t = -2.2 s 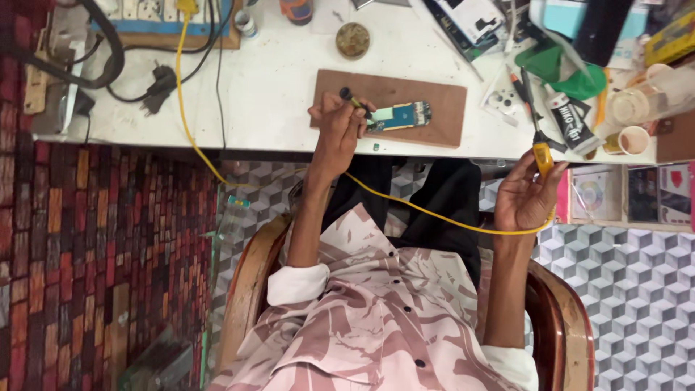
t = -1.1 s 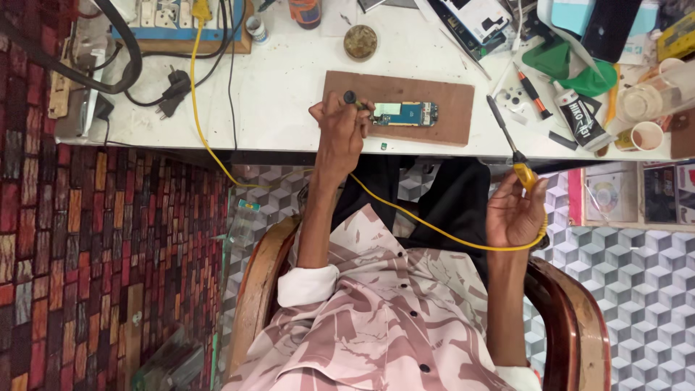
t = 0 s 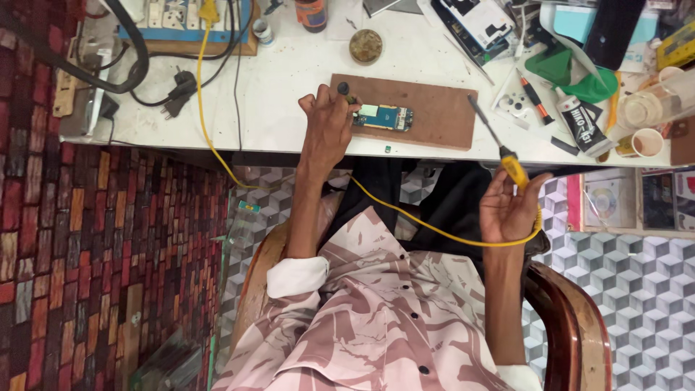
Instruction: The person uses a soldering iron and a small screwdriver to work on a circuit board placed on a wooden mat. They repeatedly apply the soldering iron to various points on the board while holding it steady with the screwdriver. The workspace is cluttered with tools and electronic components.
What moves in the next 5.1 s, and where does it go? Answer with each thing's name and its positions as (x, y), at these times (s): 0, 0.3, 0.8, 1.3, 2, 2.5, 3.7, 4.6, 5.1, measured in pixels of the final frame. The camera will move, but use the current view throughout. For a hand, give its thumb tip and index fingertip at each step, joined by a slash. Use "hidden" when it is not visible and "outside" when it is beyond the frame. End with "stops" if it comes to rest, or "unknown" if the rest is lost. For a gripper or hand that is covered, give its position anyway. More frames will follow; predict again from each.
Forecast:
yellow soldering iron: (507, 156) (521, 103) (488, 40) (449, 47) (424, 48) (418, 50) (414, 56) (447, 52) (499, 93)
small black and green screwdriver: (347, 95) (309, 91) (326, 98) (330, 115) (347, 92) (313, 113) (357, 98) (351, 92) (336, 92)
left hand: (350, 116)/(353, 107) (319, 98)/(323, 95) (322, 98)/(337, 105) (333, 119)/(337, 117) (355, 94)/(358, 97) (322, 113)/(325, 119) (359, 107)/(362, 102) (360, 99)/(360, 99) (347, 97)/(349, 99)
right hand: (550, 176)/(523, 163) (585, 125)/(542, 111) (520, 45)/(510, 58) (463, 57)/(470, 47) (437, 60)/(443, 49) (427, 62)/(433, 49) (425, 67)/(429, 54) (456, 61)/(461, 49) (529, 108)/(520, 96)

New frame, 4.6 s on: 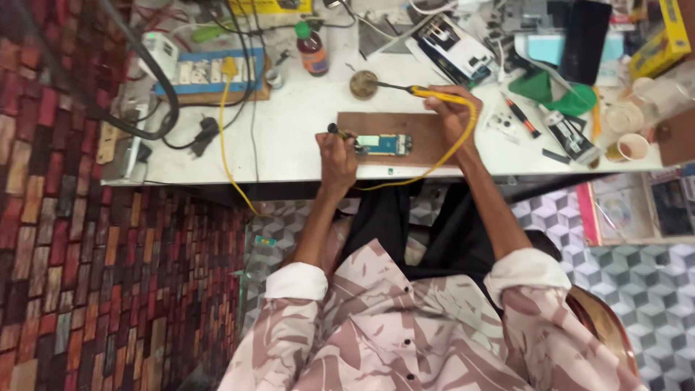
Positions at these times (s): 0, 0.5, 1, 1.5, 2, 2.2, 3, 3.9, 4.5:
yellow soldering iron: (420, 91) (473, 120) (463, 136) (462, 142) (462, 143) (462, 142) (451, 130) (415, 122) (409, 127)
small black and green screwdriver: (341, 134) (327, 135) (328, 139) (331, 139) (332, 139) (331, 140) (331, 141) (339, 142) (356, 168)
left hand: (349, 139)/(350, 139) (337, 138)/(339, 140) (339, 142)/(342, 143) (340, 142)/(343, 145) (340, 143)/(342, 147) (339, 142)/(342, 144) (342, 144)/(344, 148) (349, 146)/(348, 147) (361, 172)/(366, 170)
right hand: (429, 98)/(432, 88) (501, 130)/(492, 121) (499, 139)/(485, 136) (498, 139)/(484, 140) (496, 138)/(484, 139) (498, 137)/(483, 138) (472, 118)/(468, 122) (413, 123)/(420, 122) (395, 127)/(410, 126)

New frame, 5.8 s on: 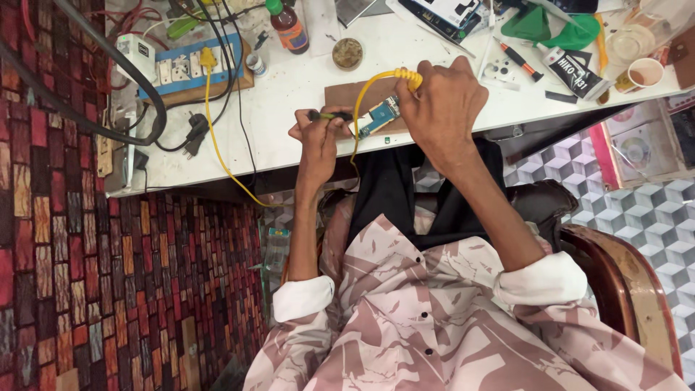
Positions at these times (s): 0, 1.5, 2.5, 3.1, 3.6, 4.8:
yellow soldering iron: (412, 79) (406, 83) (450, 76) (498, 101) (504, 107) (481, 124)
small black and green screwdriver: (327, 115) (355, 109) (322, 101) (359, 123) (369, 113) (336, 117)
left hand: (336, 115)/(349, 120) (354, 124)/(364, 118) (332, 105)/(340, 112) (364, 127)/(372, 124) (375, 118)/(386, 116) (339, 132)/(346, 127)
right hand: (402, 82)/(420, 83) (396, 81)/(419, 87) (485, 71)/(477, 103) (544, 115)/(506, 106) (540, 129)/(511, 111) (506, 132)/(495, 122)

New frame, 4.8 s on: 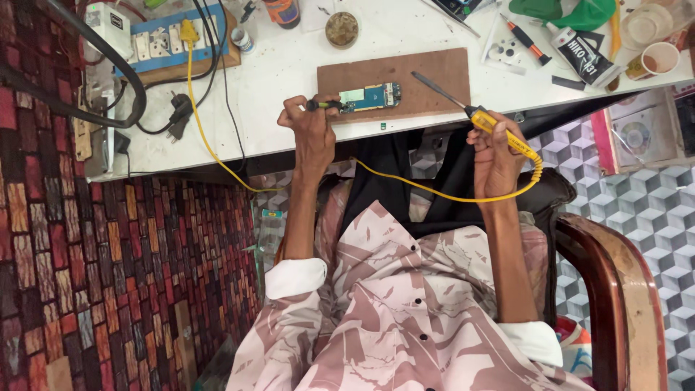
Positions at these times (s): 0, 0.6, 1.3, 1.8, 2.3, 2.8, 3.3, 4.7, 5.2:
yellow soldering iron: (478, 116) (514, 110) (529, 85) (472, 77) (462, 86) (457, 84) (413, 87) (415, 76) (417, 74)
left hand: (326, 121)/(334, 115) (337, 108)/(334, 110) stops
right hand: (505, 127)/(493, 114) (553, 136)/(518, 115) (564, 105)/(536, 90) (509, 66)/(482, 76) (492, 68)/(477, 81) (478, 65)/(469, 80) (395, 83)/(414, 84) (399, 68)/(420, 79) (404, 63)/(424, 77)

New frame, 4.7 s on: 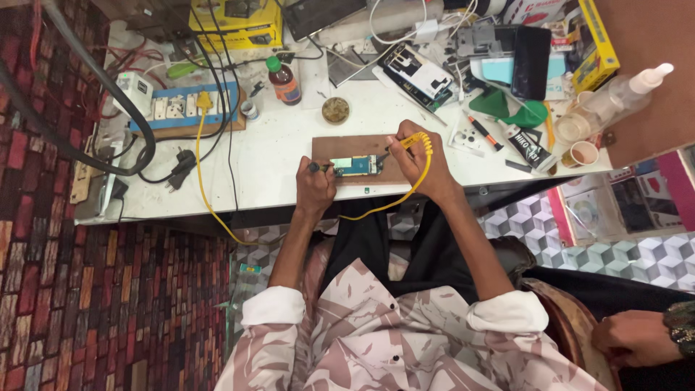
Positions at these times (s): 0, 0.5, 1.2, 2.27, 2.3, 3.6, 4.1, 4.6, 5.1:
yellow soldering iron: (402, 144) (403, 144) (404, 143) (404, 138) (403, 140) (411, 163) (417, 150) (407, 147) (417, 145)
small black and green screwdriver: (321, 168) (323, 169) (325, 169) (324, 161) (323, 164) (311, 144) (326, 151) (316, 163) (321, 160)
left hand: (330, 166)/(328, 173) (331, 169)/(328, 173) (332, 167)/(329, 172) (331, 164)/(326, 173) (331, 163)/(326, 174) (324, 147)/(321, 151) (336, 153)/(328, 161) (334, 164)/(330, 168) (331, 160)/(325, 171)
right hand: (390, 137)/(405, 147) (393, 135)/(408, 147) (395, 133)/(408, 147) (396, 134)/(406, 141) (396, 135)/(406, 142) (397, 164)/(410, 159) (412, 151)/(417, 145) (402, 137)/(420, 144) (417, 140)/(421, 141)

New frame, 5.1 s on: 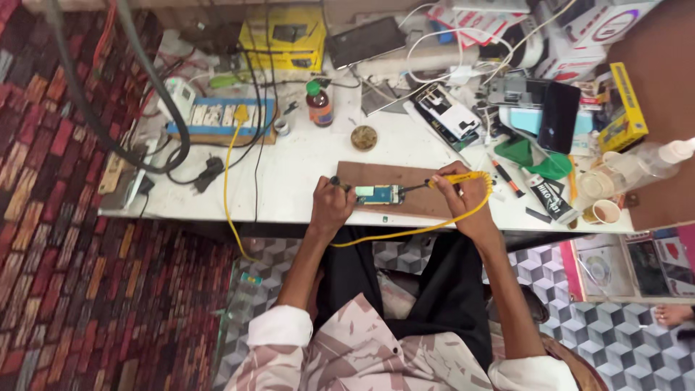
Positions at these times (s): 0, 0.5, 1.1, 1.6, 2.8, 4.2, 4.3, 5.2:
yellow soldering iron: (437, 182) (440, 182) (447, 189) (441, 189) (440, 188) (488, 184) (490, 182) (484, 186)
small black and green screwdriver: (342, 185) (344, 186) (344, 187) (344, 190) (341, 172) (383, 204) (389, 208) (343, 207)
blue phone circuit board: (377, 194) (377, 194) (377, 194) (377, 194) (383, 194) (388, 186) (389, 186) (367, 185)
left hand: (352, 186)/(345, 195) (354, 188)/(346, 195) (354, 189)/(345, 199) (353, 190)/(347, 196) (349, 179)/(345, 181) (387, 207)/(397, 199) (388, 211)/(400, 199) (340, 220)/(350, 207)
right hand: (437, 178)/(441, 180) (440, 181)/(443, 178) (450, 185)/(451, 182) (442, 188)/(446, 183) (431, 195)/(428, 189) (513, 193)/(501, 182) stops

